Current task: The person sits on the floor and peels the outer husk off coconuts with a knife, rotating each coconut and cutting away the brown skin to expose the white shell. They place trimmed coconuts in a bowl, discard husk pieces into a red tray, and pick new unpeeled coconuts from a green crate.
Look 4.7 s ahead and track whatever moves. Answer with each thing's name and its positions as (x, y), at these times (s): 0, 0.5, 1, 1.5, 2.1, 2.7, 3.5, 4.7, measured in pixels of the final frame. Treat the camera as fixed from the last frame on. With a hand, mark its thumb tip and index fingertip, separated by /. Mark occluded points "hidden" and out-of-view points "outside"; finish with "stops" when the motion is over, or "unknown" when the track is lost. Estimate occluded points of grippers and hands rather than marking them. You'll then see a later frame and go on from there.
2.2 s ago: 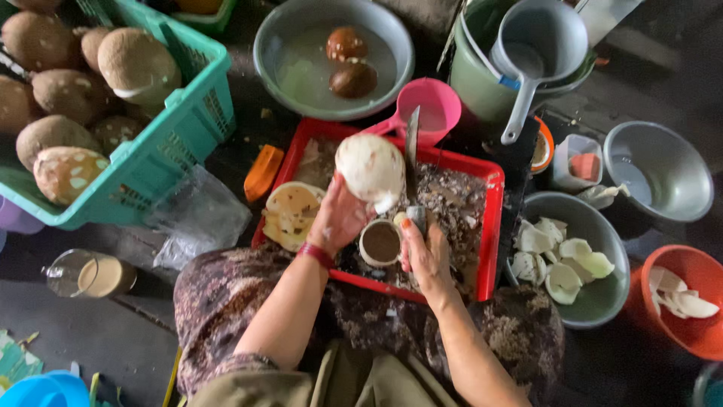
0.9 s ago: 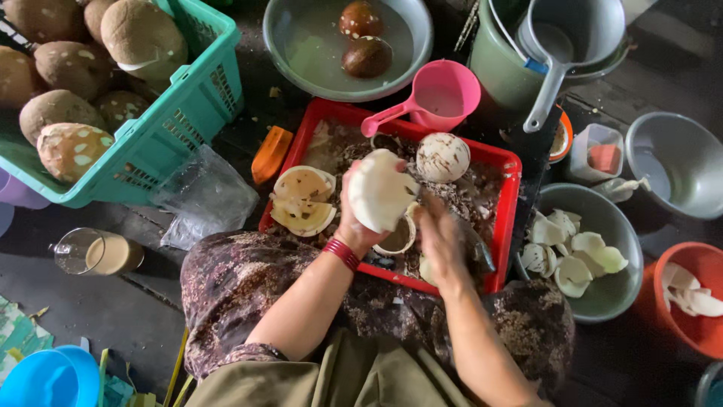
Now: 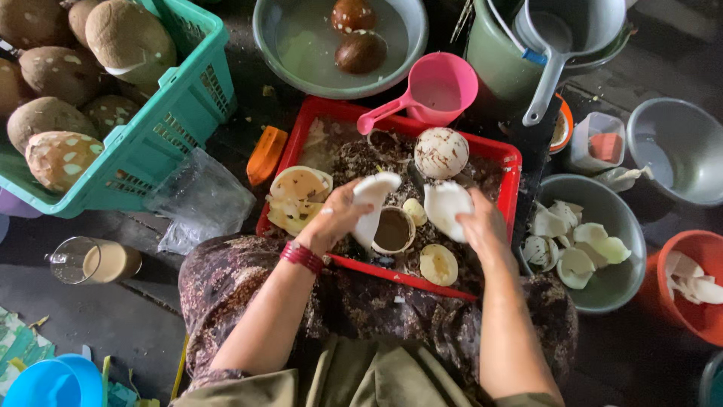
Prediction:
curved wooden-handled peeling knife: hidden hidden hidden hidden (463, 186) (450, 217) (464, 228) (435, 201)
peeled white coconut flesh: (441, 153) (432, 148) (436, 170) (407, 204) (356, 187) (358, 175) (394, 173) (366, 113)
white coconut flesh piece: (373, 206) (397, 174) (409, 173) stops
white coconut flesh piece: (447, 209) (420, 178) stops
white coconut flesh piece: hidden hidden hidden hidden (493, 195) (391, 185) stops
left hand: (376, 208)/(380, 182) (382, 192)/(380, 165) (410, 164)/(430, 161) (404, 199)/(403, 180) (347, 172)/(346, 163) (329, 168)/(360, 159) (367, 157)/(381, 147) (336, 90)/(355, 91)
right hand: (457, 215)/(462, 203) (413, 164)/(434, 116) (428, 197)/(462, 148) (422, 205)/(419, 190) (484, 190)/(483, 179) (442, 227)/(449, 206) (430, 201)/(432, 183) (422, 195)/(425, 202)

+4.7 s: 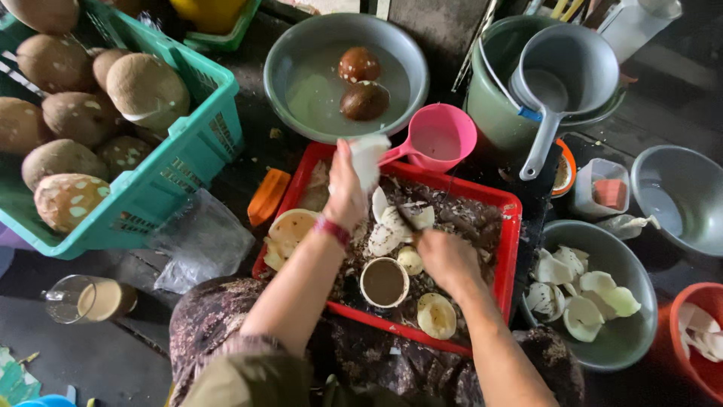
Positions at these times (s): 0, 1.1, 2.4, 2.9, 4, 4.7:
curved wooden-handled peeling knife: (435, 246) (453, 248) (461, 265) (443, 269) (441, 228) (417, 259)
peeled white coconut flesh: (367, 158) hidden hidden hidden (323, 105) (323, 105)
white coconut flesh piece: (386, 232) (385, 215) (397, 214) (383, 190) hidden hidden
left hand: (338, 138)/(357, 137) (389, 219)/(388, 191) (375, 198)/(394, 198) (358, 164)/(381, 174) (391, 213)/(407, 208) (380, 202)/(394, 194)
right hand: (421, 240)/(425, 247) (438, 236)/(443, 247) (430, 248)/(430, 254) (417, 248)/(420, 254) (433, 223)/(437, 210) (429, 251)/(428, 249)

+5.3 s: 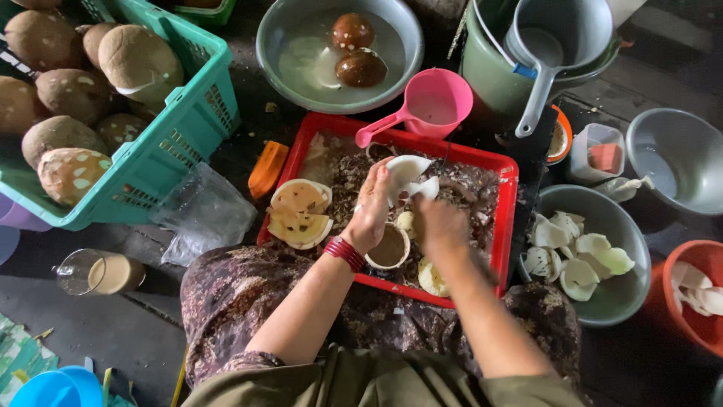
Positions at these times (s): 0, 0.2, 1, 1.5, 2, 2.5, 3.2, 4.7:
curved wooden-handled peeling knife: (446, 232) (463, 232) (447, 207) (474, 207) (445, 189) (453, 253) (438, 251) hidden
white coconut flesh piece: (404, 173) (393, 172) (372, 142) hidden hidden hidden hidden hidden
white coconut flesh piece: (424, 189) (424, 189) (424, 189) (420, 189) (411, 182) (396, 189) (401, 180) (317, 56)
left hand: (379, 168)/(393, 162) (373, 166)/(389, 160) (343, 127)/(375, 124) (415, 194)/(392, 174) (413, 176)/(413, 166) (386, 170)/(393, 166) (387, 162)/(398, 155) (323, 71)/(314, 61)
right hand: (420, 204)/(422, 209) (428, 201)/(430, 204) (430, 205)/(435, 207) (456, 198)/(466, 211) (429, 186)/(433, 190) (425, 228)/(427, 237) (426, 226)/(428, 224) (339, 82)/(338, 80)

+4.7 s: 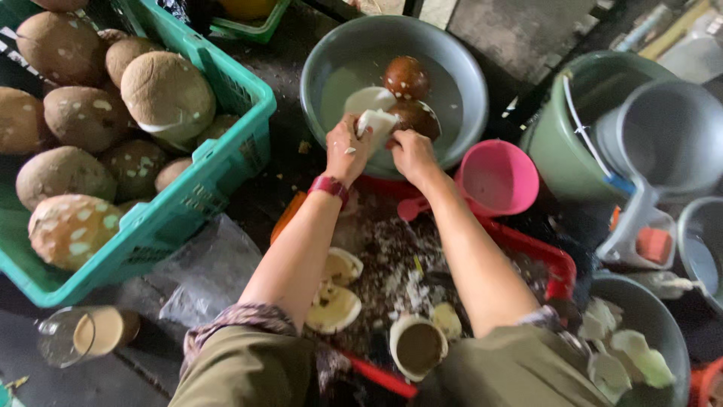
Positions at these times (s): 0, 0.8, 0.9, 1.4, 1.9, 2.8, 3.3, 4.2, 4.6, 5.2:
peeled white coconut flesh: (364, 107) (380, 132) (381, 133) (382, 126) (409, 155) (628, 326) (620, 348) stops
left hand: (371, 123)/(363, 109) (371, 108)/(371, 50) (377, 111)/(359, 57) (359, 108)/(358, 84) (368, 152)/(356, 134) (408, 255)/(404, 231) (372, 255)/(372, 236) (395, 168)/(403, 154) (424, 126)/(419, 89) (427, 140)/(409, 89)
right hand: (388, 137)/(386, 134) (390, 131)/(394, 117) (390, 137)/(397, 115) (403, 120)/(407, 104) (445, 145)/(461, 128) (674, 354)/(640, 322) (467, 328)/(482, 327) (481, 317)/(489, 300) (483, 322)/(492, 314) (479, 318)/(487, 310)

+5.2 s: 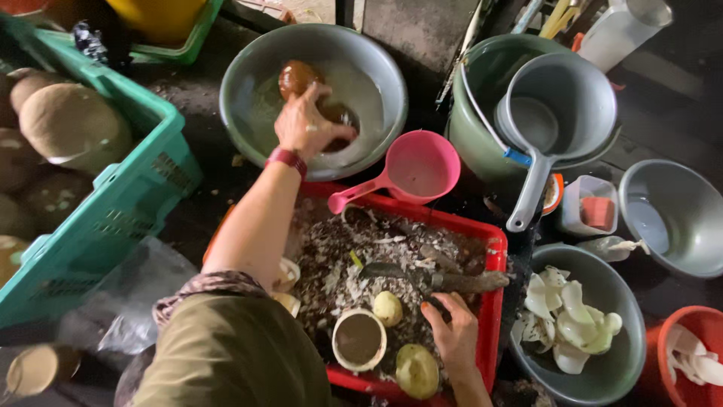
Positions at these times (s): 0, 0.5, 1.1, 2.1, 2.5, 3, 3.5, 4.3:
dark brown wet coconut: (332, 124) (298, 85) (293, 143) (276, 142) (348, 284) (363, 330) (382, 329) hidden
large pale coconut: (75, 127) (75, 127) (75, 127) (75, 127) (75, 127) (75, 127) (75, 127) (60, 124)
grey-brown coconut: outside outside outside outside outside outside outside (1, 209)
left hand: (351, 138)/(327, 91) (320, 119)/(305, 39) (304, 179)/(282, 113) (295, 138)/(246, 122) (347, 314)/(323, 254) (376, 383)/(342, 302) (367, 388)/(347, 296) (48, 212)/outside
right hand: (425, 304)/(434, 295) (421, 303)/(428, 291) (410, 304)/(419, 292) (412, 305)/(419, 293) (428, 304)/(425, 293) (398, 308)/(404, 292) (407, 278)/(402, 268) (71, 166)/(29, 95)

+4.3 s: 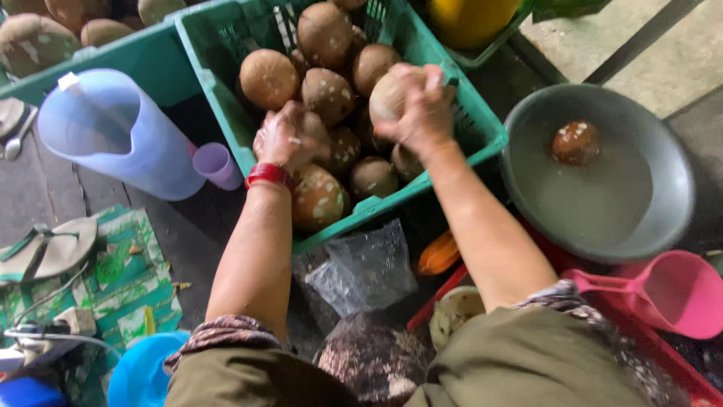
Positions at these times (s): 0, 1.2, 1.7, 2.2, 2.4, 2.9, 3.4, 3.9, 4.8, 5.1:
large pale coconut: (401, 99) (612, 187) (612, 187) (612, 187) (612, 187) (612, 187) (612, 187) hidden hidden hidden
grey-brown coconut: (303, 136) (541, 145) (541, 145) (541, 145) (541, 145) (541, 145) (541, 145) hidden hidden hidden
brown white-spotted coconut: (328, 96) (326, 94) (339, 75) (563, 154) (558, 161) (546, 176) (546, 176) hidden hidden hidden
pinkish tan coconut: (409, 161) (415, 157) (414, 144) (602, 201) (593, 212) stops
orange-tan coconut: (269, 78) (269, 78) (269, 78) (269, 78) (269, 78) (257, 77) (300, 56) (586, 163) (599, 229) (599, 229)
smooth round brown coconut: (373, 179) (373, 179) (373, 179) (373, 179) (373, 179) (379, 181) (448, 107) (637, 147) hidden hidden
left hand: (327, 153)/(301, 108) (343, 106)/(354, 56) (352, 103)/(332, 41) (575, 186)/(571, 102) (581, 204)/(585, 140) (271, 72)/(278, 11) (331, 54)/(280, 13) (586, 199)/(594, 133) outside/(536, 354) outside/(552, 375)
right hand: (374, 130)/(391, 65) (410, 162)/(416, 128) (404, 158)/(423, 123) (615, 191)/(604, 183) (609, 190)/(664, 174) (375, 188)/(387, 165) (438, 147)/(473, 91) (593, 238)/(641, 196) outside (621, 405)/(615, 399)

